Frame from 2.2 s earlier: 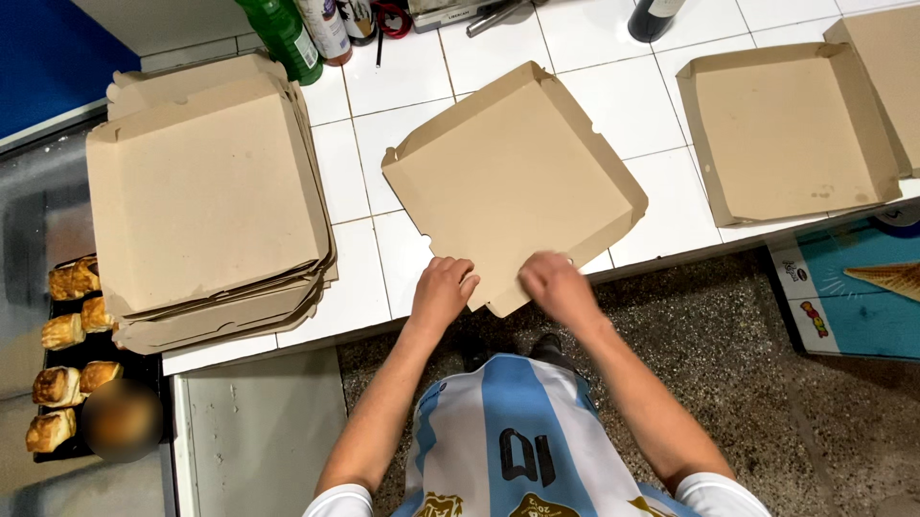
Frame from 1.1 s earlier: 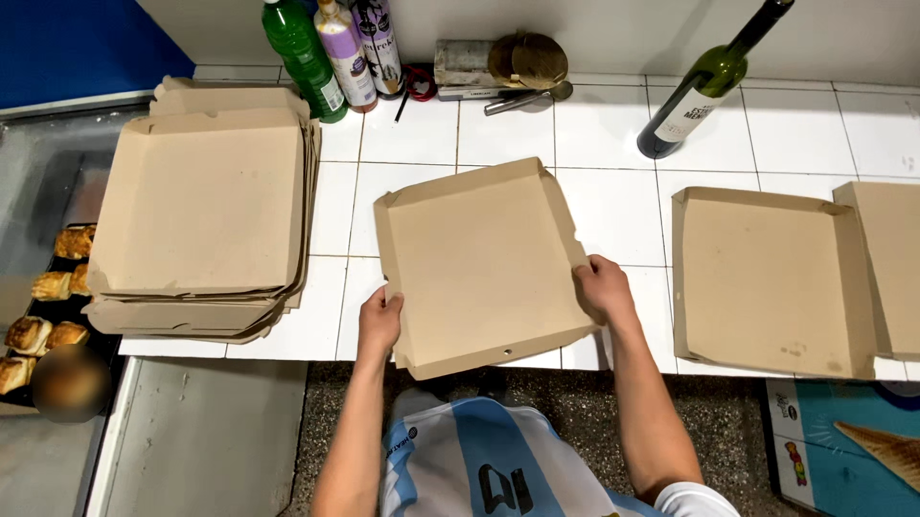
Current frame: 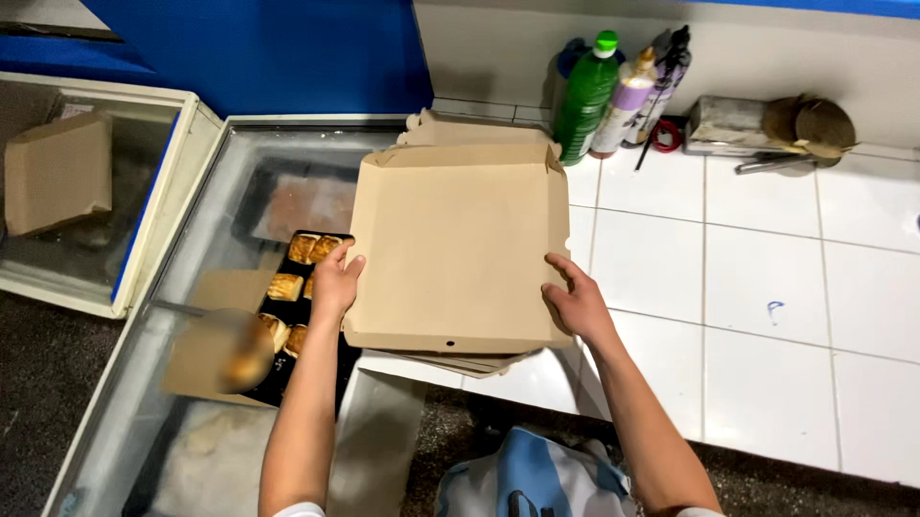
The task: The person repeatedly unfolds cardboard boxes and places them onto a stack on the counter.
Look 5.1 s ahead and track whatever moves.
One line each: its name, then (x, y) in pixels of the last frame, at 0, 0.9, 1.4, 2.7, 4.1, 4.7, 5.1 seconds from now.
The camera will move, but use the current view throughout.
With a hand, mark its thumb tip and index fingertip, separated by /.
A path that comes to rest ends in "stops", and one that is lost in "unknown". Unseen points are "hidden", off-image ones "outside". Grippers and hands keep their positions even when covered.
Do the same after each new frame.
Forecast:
brown cardboard pizza box half: (460, 251) (463, 229) (465, 239) (439, 228) stops
left hand: (360, 258)/(352, 242) (377, 228)/(371, 210) (384, 246)/(375, 216) (658, 413)/(659, 411) outside outside (903, 488)/(892, 485)
right hand: (541, 294)/(546, 258) (537, 261)/(539, 241) (533, 283)/(541, 252) (708, 460)/(707, 478) outside outside outside

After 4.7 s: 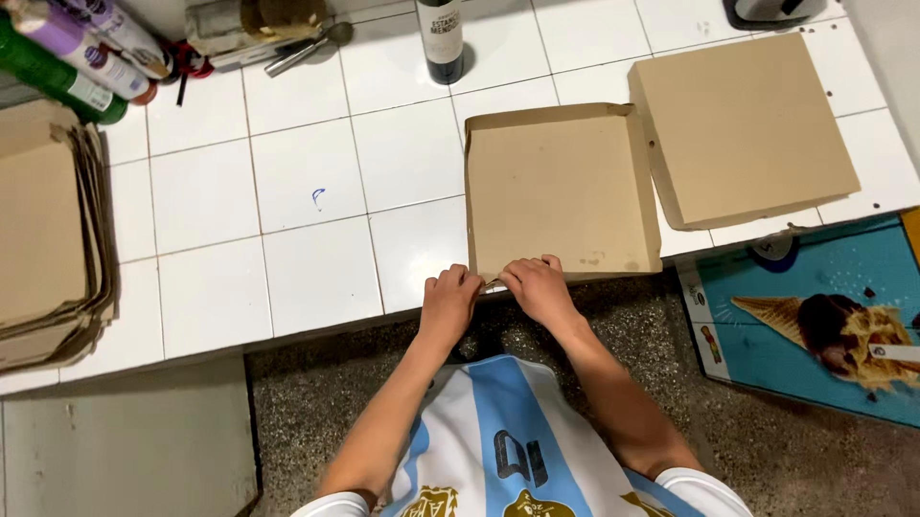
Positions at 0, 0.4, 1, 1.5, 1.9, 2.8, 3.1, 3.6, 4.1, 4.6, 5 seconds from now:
grease-stained cardboard pizza box half: (561, 191) (482, 219) (270, 242) (245, 245) (258, 242) (242, 240) (253, 240) (255, 238) (239, 243) (261, 229) (255, 233)
left hand: (476, 290)/(476, 290) (410, 315)/(406, 316) (223, 333)/(220, 329) (346, 327)/(343, 308) (370, 305)/(372, 305) (353, 306)/(361, 309) (357, 305)/(364, 302) (364, 303)/(368, 302) (356, 303)/(365, 292) (289, 327)/(301, 320) (260, 319)/(273, 309)
right hand: (500, 274)/(508, 282) (445, 305)/(446, 299) (382, 309)/(374, 300) (389, 313)/(390, 303) (392, 308)/(392, 289) (366, 306)/(376, 295) (378, 315)/(385, 320) (382, 313)/(387, 320) (366, 322)/(364, 322) (415, 264)/(404, 238) (395, 284)/(384, 270)

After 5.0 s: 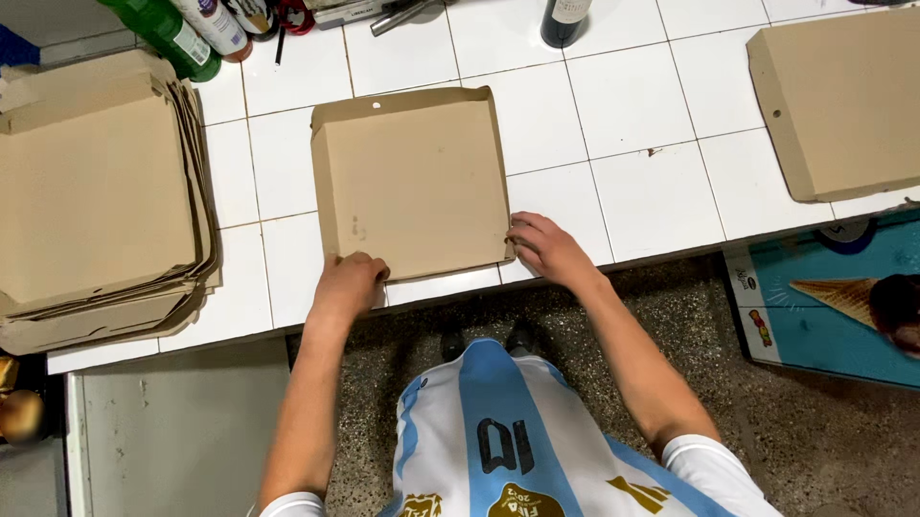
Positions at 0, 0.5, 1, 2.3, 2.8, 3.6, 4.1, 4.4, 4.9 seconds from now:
grease-stained cardboard pizza box half: (413, 184) (410, 187) (411, 191) (441, 175) (455, 162) (516, 152) (523, 153) (531, 157) (511, 161)
left hand: (375, 282)/(383, 274) (501, 254)/(492, 266) (493, 253)/(491, 261) (416, 284)/(421, 275) (504, 277)/(495, 260) (478, 272)/(477, 268) (477, 273)/(475, 267) (467, 277)/(466, 271) (418, 262)/(424, 249)
right hand: (519, 248)/(508, 233) (506, 263)/(506, 261) (513, 263)/(515, 261) (558, 236)/(546, 210) (519, 272)/(514, 257) (497, 261)/(507, 259) (494, 251)/(507, 254) (498, 248)/(505, 251) (594, 231)/(572, 217)

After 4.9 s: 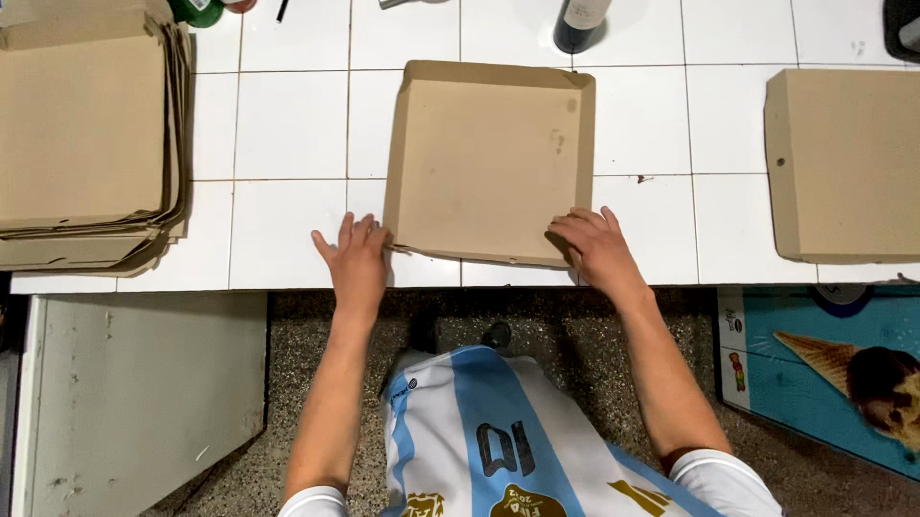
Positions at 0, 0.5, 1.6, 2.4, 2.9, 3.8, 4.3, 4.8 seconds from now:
grease-stained cardboard pizza box half: (492, 162) (480, 157) (483, 163) (481, 191) (397, 197) (39, 134) (40, 128) (17, 136)
left hand: (379, 249)/(388, 237) (511, 291)/(505, 272) (476, 268)/(464, 270) (413, 252)/(374, 221) (309, 235)/(311, 217) outside outside (55, 168)/(31, 140)
right hand: (566, 249)/(547, 231) (553, 266)/(526, 252) (529, 235)/(524, 234) (555, 188)/(591, 150) (507, 193)/(508, 191) (131, 158)/(156, 103) (160, 161)/(172, 126) (279, 233)/(289, 245)

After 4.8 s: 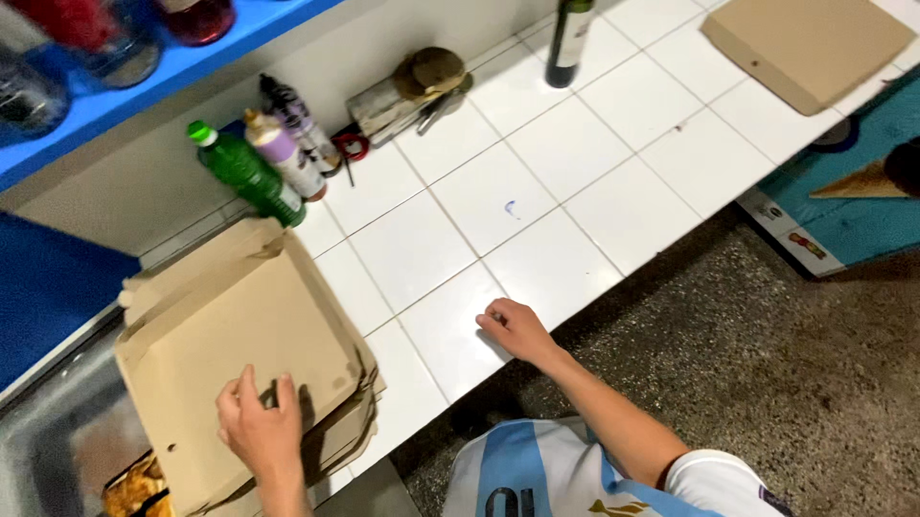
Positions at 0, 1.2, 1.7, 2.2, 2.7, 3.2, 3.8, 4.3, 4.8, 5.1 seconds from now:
grease-stained cardboard pizza box half: (237, 376) hidden hidden hidden hidden hidden (367, 280) stops
brown cardboard pizza box lid: (808, 40) (808, 40) (808, 40) (796, 36) (826, 9) outside (754, 78) (653, 159) (606, 170) (612, 163)
left hand: (285, 380)/(255, 369) (790, 257)/(775, 254) (782, 108)/(746, 107) (794, 68)/(763, 73) (819, 46)/(777, 53) (831, 45)/(787, 48) (704, 139)/(681, 128) (577, 197)/(562, 193) (555, 192)/(527, 194) (619, 176)/(598, 170)
right hand: (479, 320)/(486, 327) (754, 347)/(745, 351) outside/(898, 69) (868, 7)/(853, 17) outside outside (817, 49)/(799, 37) (730, 91)/(688, 104) (676, 143)/(656, 125) (707, 145)/(689, 137)

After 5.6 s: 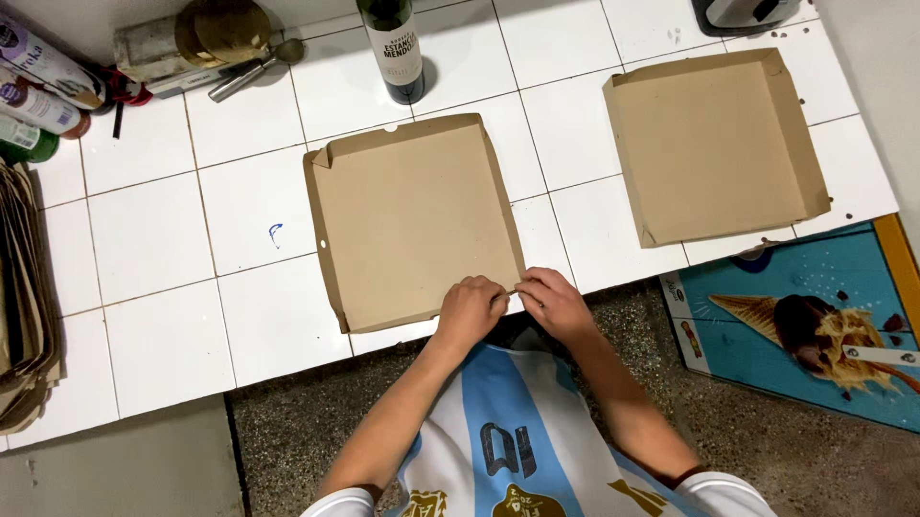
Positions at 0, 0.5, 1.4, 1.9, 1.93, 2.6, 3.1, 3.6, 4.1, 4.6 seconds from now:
brown cardboard pizza box lid: (414, 223) (417, 228) (417, 227) (421, 226) (421, 226) (419, 226) (417, 226) (422, 225) (438, 220) (443, 220)
left hand: (506, 299)/(502, 295) (500, 293)/(505, 295) (504, 296)/(508, 300) (507, 295)/(506, 300) (508, 293)/(506, 300) (510, 286)/(507, 295) (511, 286)/(506, 296) (510, 297)/(500, 296) (461, 318)/(463, 309) (405, 338)/(415, 314)
right hand: (521, 291)/(518, 287) (524, 292)/(520, 289) (527, 296)/(527, 298) (521, 300)/(522, 297) (520, 300)/(522, 298) (524, 299)/(523, 299) (520, 305)/(516, 299) (526, 298)/(522, 292) (537, 286)/(533, 272) (506, 294)/(496, 294)

